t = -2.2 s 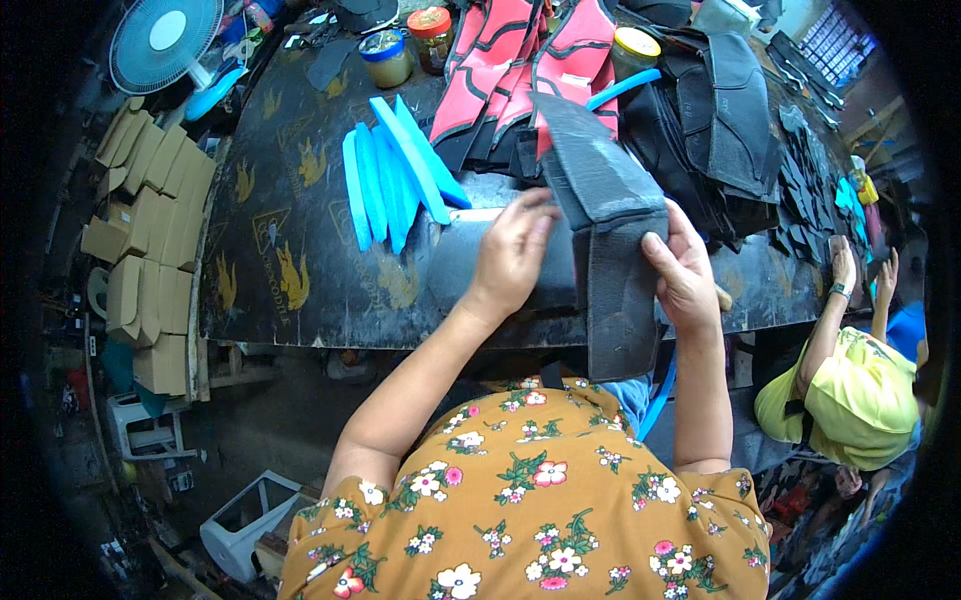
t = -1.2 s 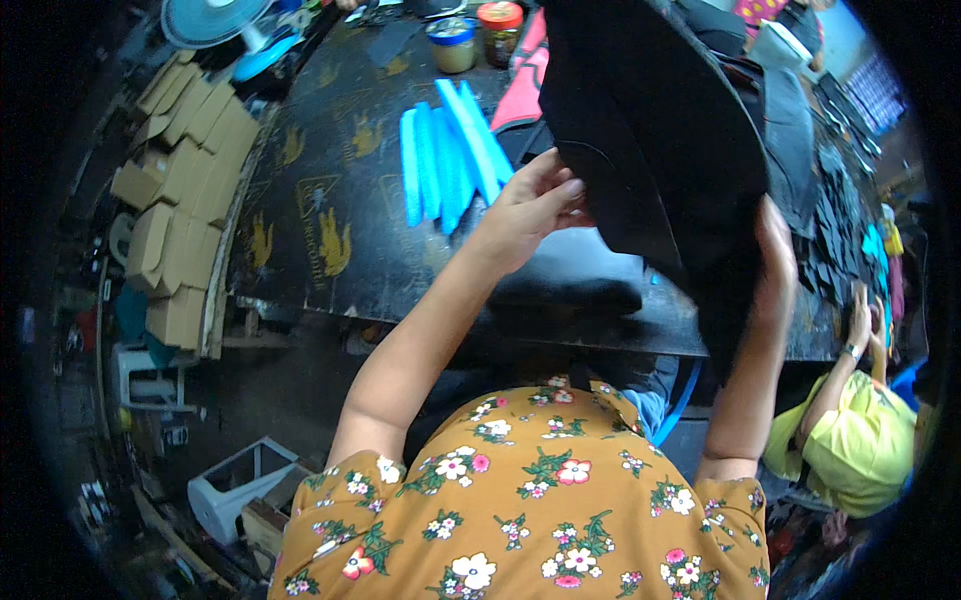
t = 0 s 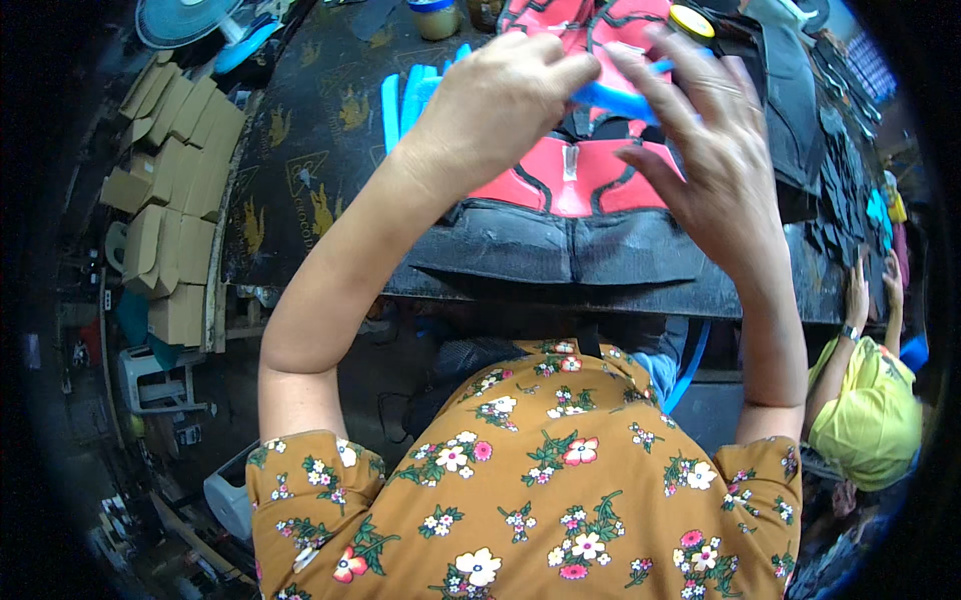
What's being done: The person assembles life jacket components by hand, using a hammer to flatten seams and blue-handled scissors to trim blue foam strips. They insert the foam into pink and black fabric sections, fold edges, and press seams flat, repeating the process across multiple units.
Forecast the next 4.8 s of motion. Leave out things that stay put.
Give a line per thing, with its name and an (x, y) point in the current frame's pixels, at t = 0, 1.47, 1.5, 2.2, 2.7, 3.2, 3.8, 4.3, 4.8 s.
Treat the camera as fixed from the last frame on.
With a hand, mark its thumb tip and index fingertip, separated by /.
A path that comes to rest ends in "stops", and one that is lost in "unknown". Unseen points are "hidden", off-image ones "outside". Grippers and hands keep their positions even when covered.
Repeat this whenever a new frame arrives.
pink and black fabric section: (568, 210) (578, 238) (576, 238) (574, 225) (574, 216) (586, 190) (576, 196) (582, 185) (583, 199)
blue foam strip: (604, 97) (582, 204) (581, 204) (580, 207) (572, 199) (577, 203) (583, 207) hidden hidden
left hand: (556, 97)/(576, 63) (537, 207)/(558, 185) (537, 207)/(559, 185) (541, 220)/(553, 207) (545, 256)/(554, 208) (564, 206)/(562, 188) (542, 227)/(564, 204) (563, 205)/(570, 182) (544, 221)/(570, 197)
right hand: (635, 144)/(629, 65) (614, 218)/(599, 186) (613, 218)/(597, 186) (610, 216)/(603, 205) (605, 263)/(599, 208) (601, 210)/(601, 184) (606, 236)/(596, 214) (605, 212)/(592, 182) (607, 235)/(594, 201)

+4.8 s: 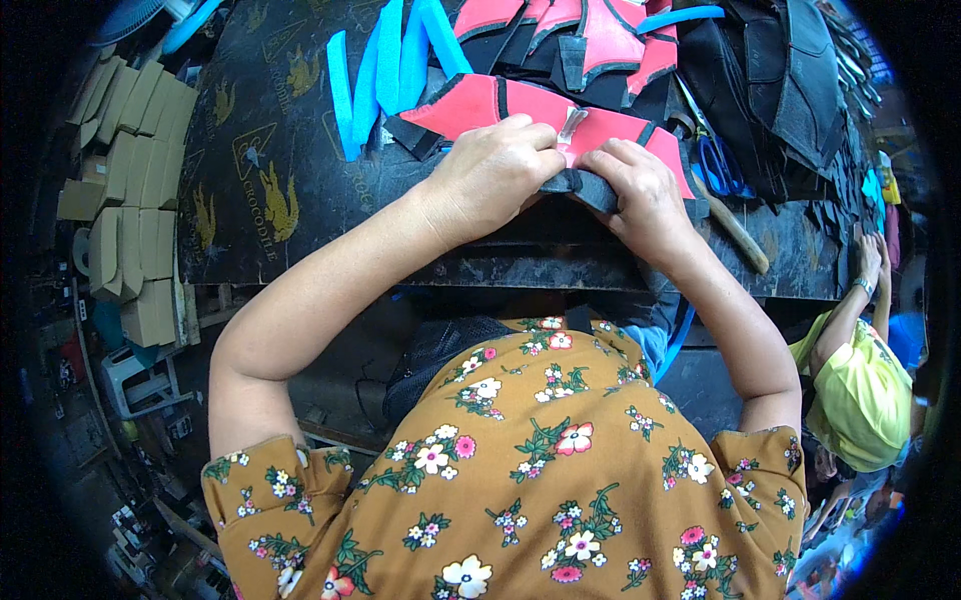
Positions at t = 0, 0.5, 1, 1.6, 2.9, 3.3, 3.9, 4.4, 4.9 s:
pink and black fabric section: (574, 165) (571, 153) (572, 152) (585, 144) (485, 133) (508, 132) (498, 139) stops
left hand: (527, 188)/(558, 161) (544, 178)/(554, 152) (551, 174)/(553, 146) (547, 164)/(550, 130) (514, 195)/(525, 178) (513, 195)/(522, 179) (504, 194)/(506, 193) (513, 196)/(513, 185) (517, 194)/(511, 184)
right hand: (599, 203)/(586, 165) (607, 191)/(588, 152) (584, 190)/(581, 161) (573, 179)/(579, 142) (517, 159)/(520, 123) (596, 189)/(580, 157) (570, 212)/(560, 191) (556, 184)/(548, 147) (546, 174)/(552, 143)

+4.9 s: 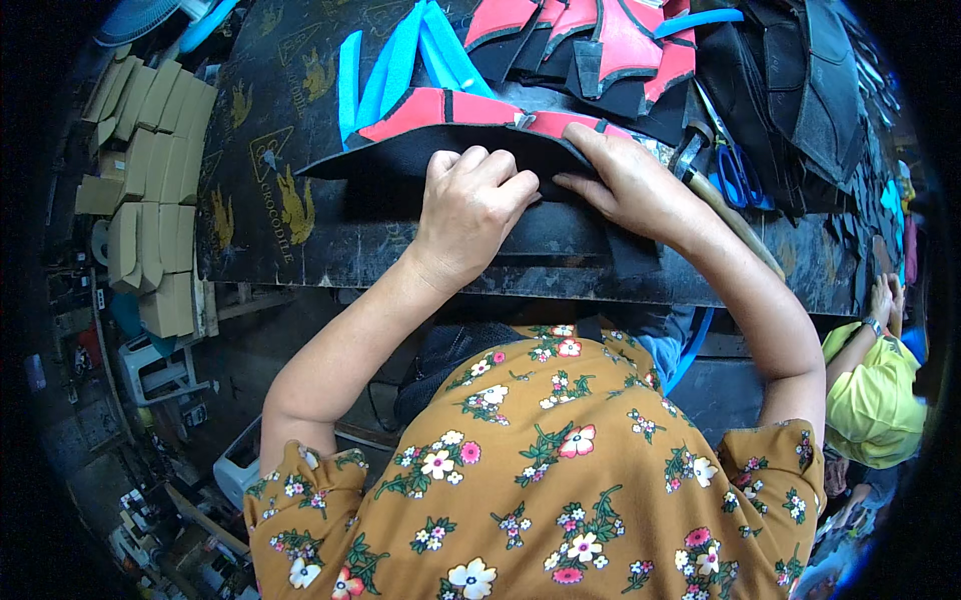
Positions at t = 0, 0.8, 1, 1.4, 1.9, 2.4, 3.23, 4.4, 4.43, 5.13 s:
pink and black fabric section: (518, 144) (515, 137) (505, 135) (512, 137) (498, 152) (501, 151) (487, 150) (487, 155) (489, 154) (481, 155)
left hand: (533, 200)/(527, 191) (524, 195)/(538, 184) (551, 200)/(561, 186) (554, 202)/(562, 186) (541, 207)/(546, 196) (534, 213)/(540, 202) (532, 209)/(539, 194) (546, 208)/(558, 191) (551, 208)/(562, 191) (552, 203)/(560, 191)
right hand: (562, 182)/(569, 150) (565, 180)/(563, 142) (570, 177)/(551, 133) (576, 180)/(564, 136) (633, 158)/(642, 146) (612, 222)/(613, 206) (594, 208)/(574, 183) (559, 189)/(562, 147) (560, 190)/(564, 149) (581, 184)/(575, 147)

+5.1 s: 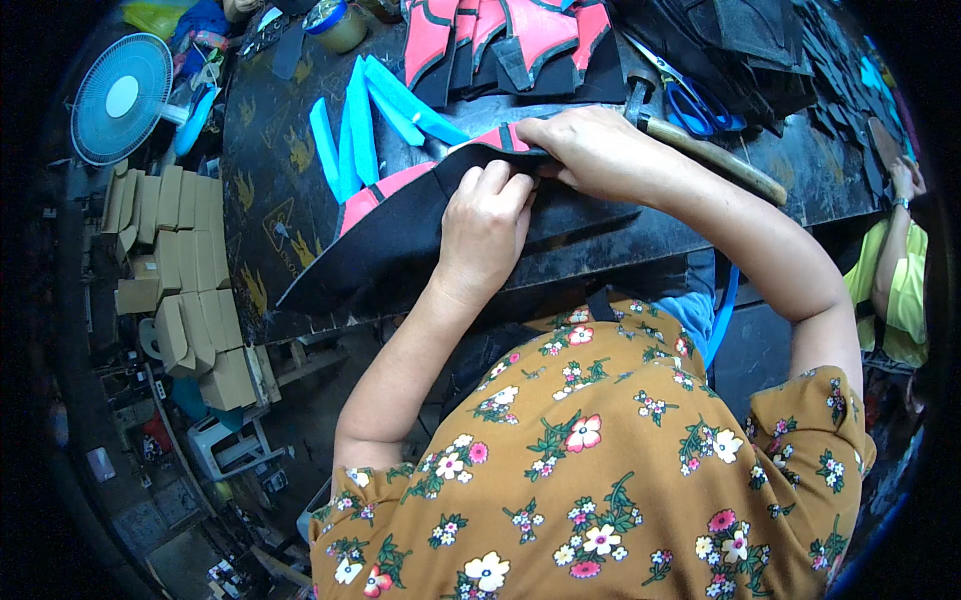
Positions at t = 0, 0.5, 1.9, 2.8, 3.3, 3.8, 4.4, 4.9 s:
pink and black fabric section: (447, 177) (442, 183) (453, 193) (560, 184) (550, 172) (561, 167) (569, 164) (563, 168)
left hand: (525, 199)/(528, 185) (519, 214)/(522, 203) (529, 218)/(571, 182) (596, 243)/(616, 212) (447, 239)/(421, 196) (457, 265)/(440, 217) (445, 233)/(449, 208) (426, 216)/(425, 195)
right hand: (548, 173)/(531, 141) (554, 196)/(528, 165) (608, 125)/(589, 87) (570, 170)/(544, 150) (581, 147)/(554, 132) (584, 138)/(560, 124) (596, 125)/(571, 122) (593, 130)/(576, 130)

